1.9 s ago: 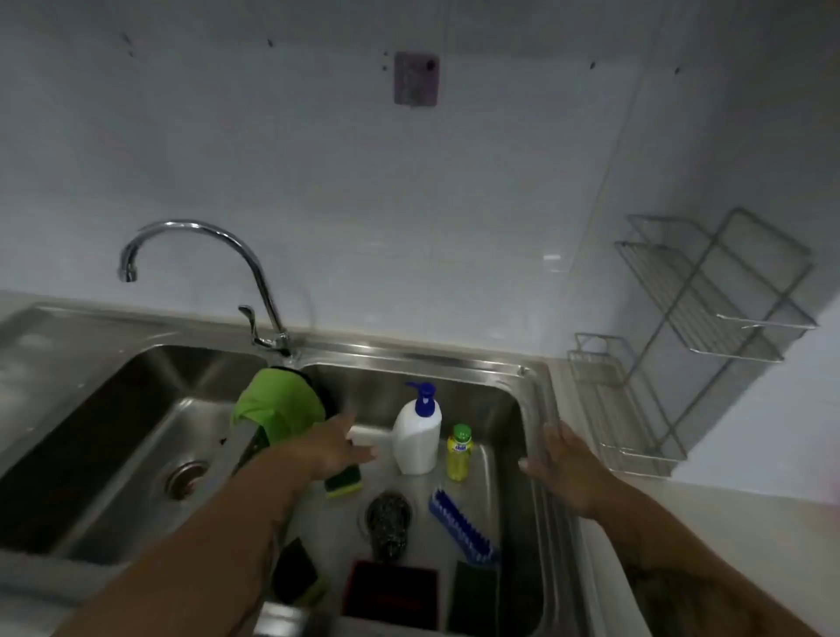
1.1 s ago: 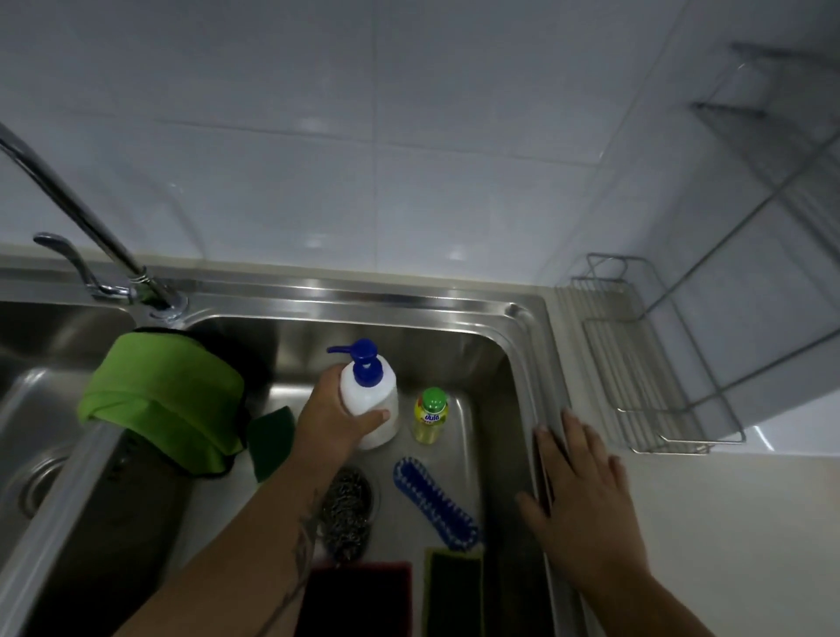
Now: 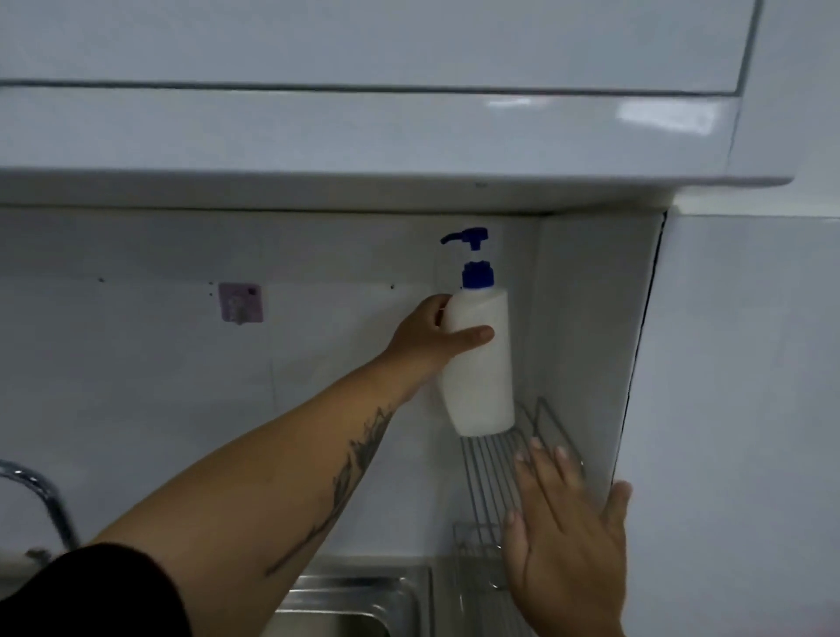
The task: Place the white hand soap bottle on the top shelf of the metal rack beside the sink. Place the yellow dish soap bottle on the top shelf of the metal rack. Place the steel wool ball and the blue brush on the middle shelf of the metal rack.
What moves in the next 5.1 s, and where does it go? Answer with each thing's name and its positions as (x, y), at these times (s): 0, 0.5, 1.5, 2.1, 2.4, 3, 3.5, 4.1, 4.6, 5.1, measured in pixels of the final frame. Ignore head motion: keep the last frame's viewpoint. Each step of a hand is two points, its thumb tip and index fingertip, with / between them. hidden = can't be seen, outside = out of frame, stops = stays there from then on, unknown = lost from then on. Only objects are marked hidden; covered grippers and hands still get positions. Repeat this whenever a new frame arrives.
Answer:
white pump soap bottle: (476, 355) (506, 364) (515, 372) stops
yellow dish soap bottle: outside outside outside outside outside (451, 379) (491, 418) stops
left hand: (493, 330)/(470, 302) (520, 344)/(503, 317) (322, 617)/(310, 586) outside (302, 627)/(300, 587) (447, 328)/(437, 306) (511, 384)/(496, 346) (475, 408)/(438, 352) outside outside
right hand: (520, 504)/(524, 463) (514, 496)/(511, 465) outside outside outside (521, 507)/(526, 462) (520, 504)/(524, 455) (518, 501)/(522, 459) outside outside

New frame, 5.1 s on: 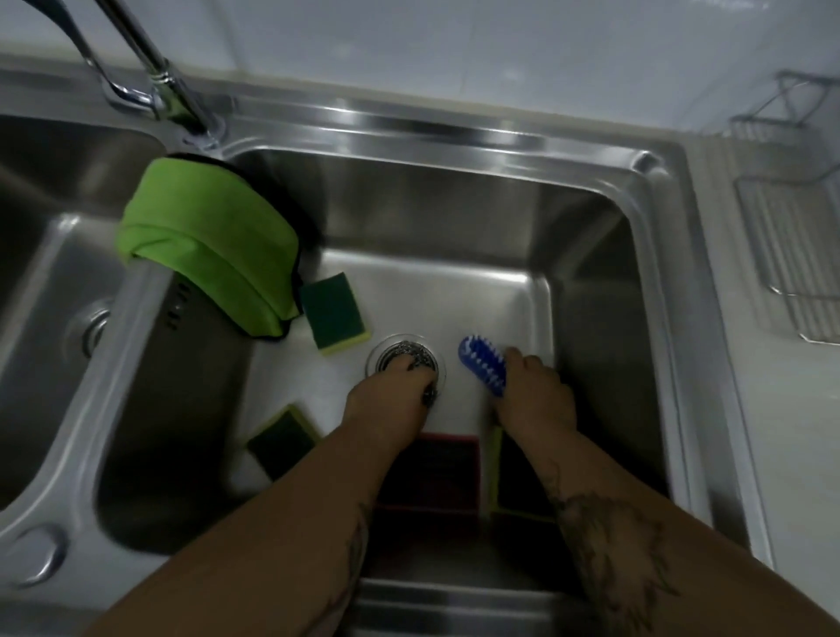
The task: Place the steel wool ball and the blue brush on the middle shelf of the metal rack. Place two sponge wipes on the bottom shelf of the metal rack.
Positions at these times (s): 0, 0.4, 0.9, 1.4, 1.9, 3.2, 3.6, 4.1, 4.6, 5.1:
steel wool ball: (409, 368) (418, 359) outside hidden hidden outside stops
blue scrub brush: (484, 364) (499, 314) hidden hidden outside hidden hidden hidden hidden outside
yellow and green sponge: (335, 313) (335, 313) (335, 313) (335, 313) (335, 313) (335, 313) (335, 313) (331, 309) (522, 164) outside
worn yellow and green sponge: (282, 441) (282, 441) hidden hidden hidden hidden (296, 496) (308, 432) (320, 368) (520, 347)
left hand: (425, 403)/(433, 374) (430, 366)/(430, 336) unknown
right hand: (504, 397)/(508, 359) (496, 347)/(521, 304) unknown

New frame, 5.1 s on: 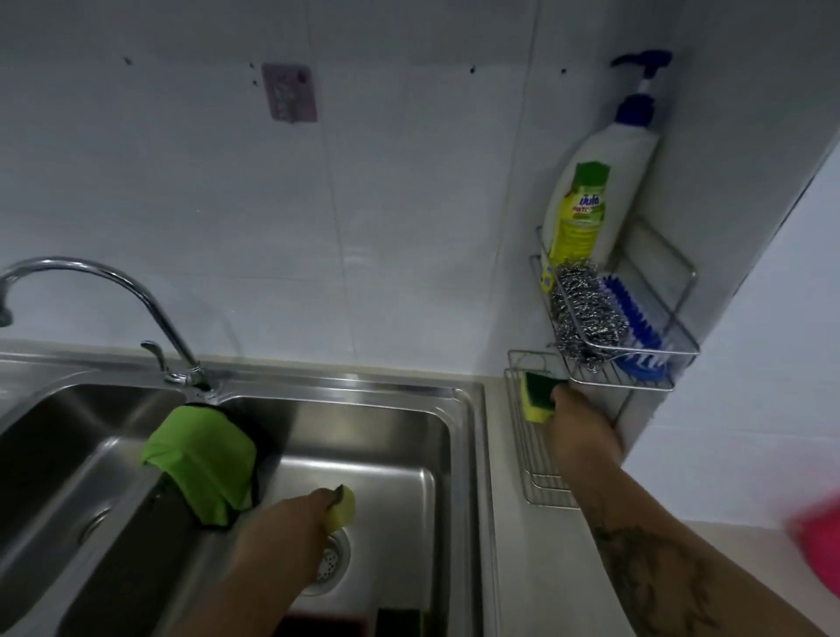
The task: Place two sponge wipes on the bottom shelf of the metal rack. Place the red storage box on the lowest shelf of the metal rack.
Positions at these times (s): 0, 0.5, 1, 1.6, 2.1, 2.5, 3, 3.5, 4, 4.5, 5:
worn yellow and green sponge: (340, 508) (320, 477) (429, 388) (543, 383) stops
yellow and green sponge: (399, 623) (399, 623) (399, 623) (399, 623) (399, 623) outside (438, 399) (540, 366) stops
red and black box-shaped scrubber: (322, 626) (322, 626) (322, 626) (322, 626) (322, 626) (322, 626) (322, 626) (322, 626) (322, 626) outside (473, 453)
left hand: (333, 516)/(341, 491) (321, 473)/(331, 443) (415, 392)/(432, 362) (561, 394)/(549, 394) (429, 505)/(418, 463) outside/(402, 626) (428, 409)/(419, 399) (541, 386)/(543, 371) (511, 392)/(505, 348) outside/(314, 636) (466, 413)/(478, 418)
right hand: (561, 417)/(556, 402) (547, 381)/(542, 370) (523, 464)/(532, 458) (529, 498)/(534, 460) (467, 547)/(486, 478) (449, 578)/(470, 513) (513, 485)/(536, 440) (519, 474)/(532, 438) (529, 489)/(530, 431) (437, 591)/(460, 524) (570, 571)/(586, 542)

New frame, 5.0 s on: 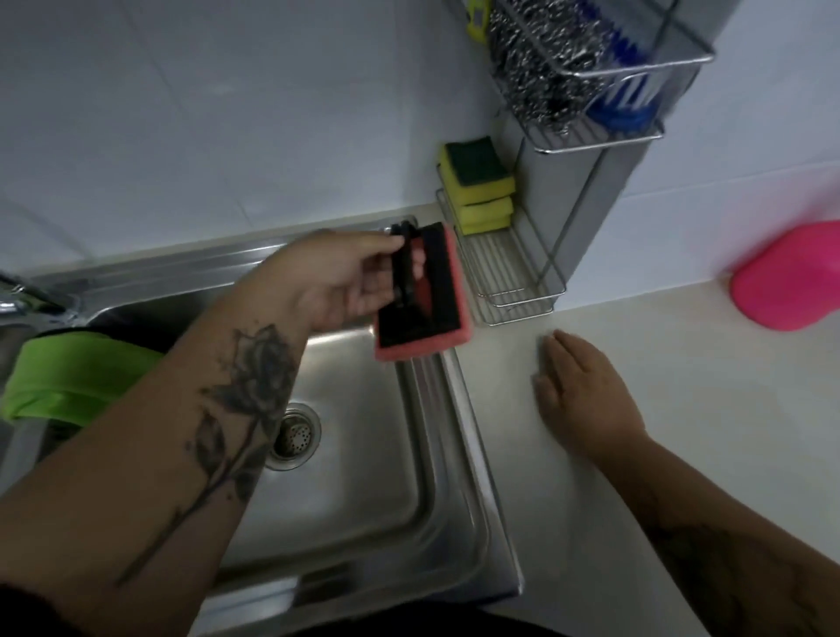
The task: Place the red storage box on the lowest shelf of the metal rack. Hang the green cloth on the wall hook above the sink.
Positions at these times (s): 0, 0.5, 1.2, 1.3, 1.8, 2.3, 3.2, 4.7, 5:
red and black box-shaped scrubber: (421, 292) (517, 271) (508, 262) stops
green cloth with black trim: (76, 376) (76, 376) (76, 376) (76, 376) (76, 376) (73, 381) (9, 318) (112, 178) (87, 153)
left hand: (402, 245)/(418, 246) (505, 231)/(513, 231) (417, 282)/(417, 293) (323, 331)/(324, 342) outside outside/(80, 394) outside outside outside
right hand: (538, 374)/(548, 344) (544, 373)/(552, 334) (549, 375)/(558, 342) (519, 370)/(528, 355) (196, 394)/(195, 363) (44, 414)/(17, 371) outside outside outside

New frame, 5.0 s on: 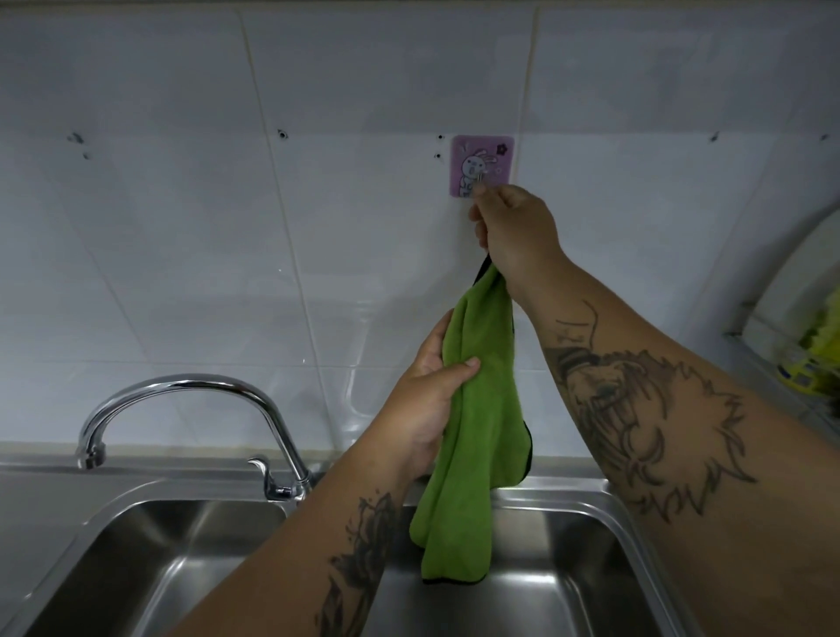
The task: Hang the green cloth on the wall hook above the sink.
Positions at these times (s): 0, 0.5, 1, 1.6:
green cloth with black trim: (475, 427) (462, 432) (476, 424) (471, 410)
left hand: (479, 363)/(468, 314) (447, 365)/(458, 365) (380, 442)/(372, 448) (348, 495)/(346, 497)
right hand: (480, 184)/(472, 217) (467, 312)/(457, 320) (579, 447)/(580, 455) (585, 475)/(590, 482)

